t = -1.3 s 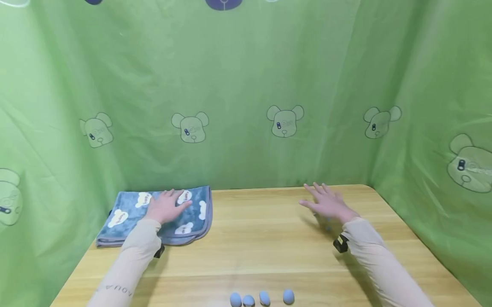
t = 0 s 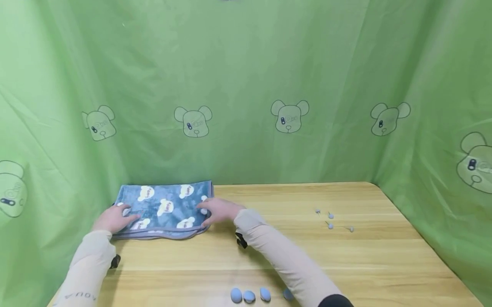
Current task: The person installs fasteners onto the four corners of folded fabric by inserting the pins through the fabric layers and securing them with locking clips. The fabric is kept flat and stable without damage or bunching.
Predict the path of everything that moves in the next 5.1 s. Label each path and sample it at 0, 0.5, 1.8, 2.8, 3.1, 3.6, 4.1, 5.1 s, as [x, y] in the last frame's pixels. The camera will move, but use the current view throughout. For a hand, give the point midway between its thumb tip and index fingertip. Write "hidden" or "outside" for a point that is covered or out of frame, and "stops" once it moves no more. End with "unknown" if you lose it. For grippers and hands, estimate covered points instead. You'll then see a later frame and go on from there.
folded blue fabric with white bears: [163, 210] [166, 211] [221, 219] [257, 225] stops
small blue fastener pin: [317, 211] [317, 211] [317, 211] [317, 211] [317, 211] [317, 211] [316, 210] [305, 209]
left hand: [150, 210] [152, 218] [207, 222] [241, 228] [242, 229] [273, 237] [286, 245] [293, 229]
right hand: [212, 217] [217, 222] [274, 231] [315, 238] [317, 236] [326, 206] stops

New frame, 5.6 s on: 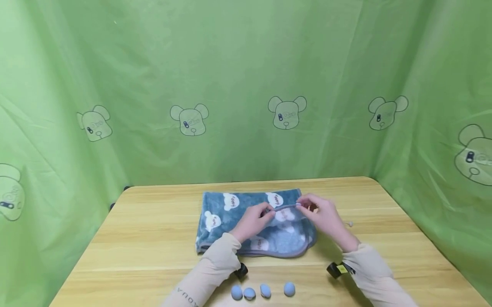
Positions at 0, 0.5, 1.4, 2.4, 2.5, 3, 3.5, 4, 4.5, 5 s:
small blue fastener pin: [298, 206] [285, 219] [284, 218] [283, 223] [283, 223] hidden hidden hidden hidden hidden
round blue locking clip: [289, 289] [289, 289] [289, 289] [289, 289] [289, 289] [289, 289] [289, 289] [289, 289] [291, 294] [289, 276]
left hand: [287, 212] [284, 208] [291, 214] [293, 219] [293, 219] [293, 220] [306, 238] [306, 290] [305, 293] [304, 277]
right hand: [309, 205] [295, 219] [296, 218] [297, 219] [298, 220] [303, 217] stops

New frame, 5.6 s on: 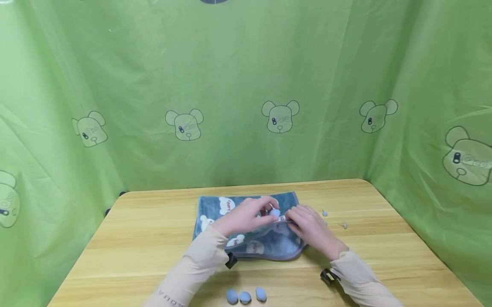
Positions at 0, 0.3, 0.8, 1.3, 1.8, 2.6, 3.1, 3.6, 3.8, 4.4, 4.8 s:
round blue locking clip: [274, 213] [274, 203] [279, 202] [281, 205] [281, 207] [281, 208] [283, 210] [284, 211] hidden hidden hidden
left hand: [291, 214] [288, 202] [292, 199] [295, 202] [295, 203] [295, 206] [296, 206] [294, 220] [296, 222] [287, 208] [258, 196]
right hand: [297, 220] [298, 219] [298, 218] [297, 219] [297, 220] [298, 219] [298, 218] [298, 219] [299, 220] [305, 208] [331, 198]

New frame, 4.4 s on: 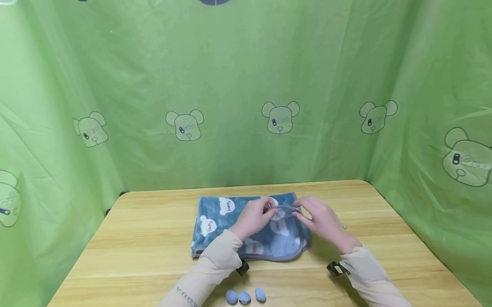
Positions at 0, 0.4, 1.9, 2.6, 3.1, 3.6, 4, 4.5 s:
small blue fastener pin: hidden [325, 225] [322, 224] [320, 225] [318, 223] [307, 214] [290, 214] [278, 224]
left hand: [287, 209] [258, 196] [278, 236] [284, 256] [284, 247] [286, 226] [279, 213] [279, 212]
right hand: [305, 208] [331, 198] [333, 224] [329, 223] [327, 222] [316, 214] [301, 214] [289, 222]

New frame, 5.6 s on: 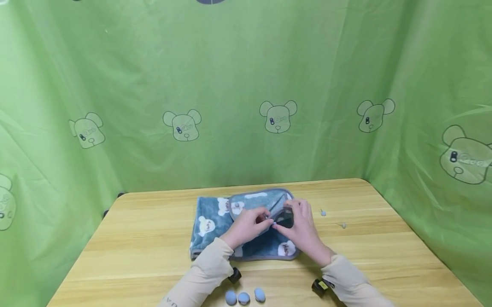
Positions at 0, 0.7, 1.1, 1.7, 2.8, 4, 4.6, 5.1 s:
round blue locking clip: [260, 295] [260, 295] [260, 295] [260, 295] [262, 288] [267, 205] [272, 209] [273, 211]
left hand: [284, 220] [287, 224] [284, 223] [279, 272] [277, 290] [281, 203] [285, 208] [285, 209]

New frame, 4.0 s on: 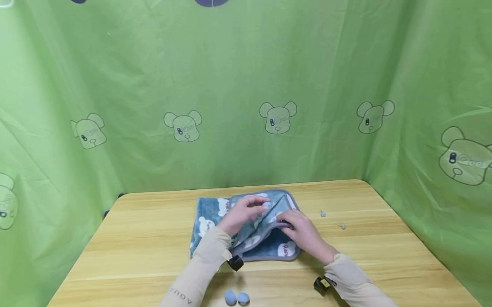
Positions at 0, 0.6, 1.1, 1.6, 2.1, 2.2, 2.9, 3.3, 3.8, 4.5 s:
round blue locking clip: [267, 206] [272, 210] [273, 212] [274, 213] [274, 214] [274, 215] [276, 214] [274, 215] hidden hidden
left hand: [281, 204] [285, 209] [285, 210] [286, 211] [286, 212] [286, 213] [286, 209] [287, 218] [291, 223] [265, 198]
right hand: [289, 222] [289, 224] [289, 224] [289, 224] [289, 224] [289, 223] [290, 221] [290, 221] [289, 221] [318, 196]

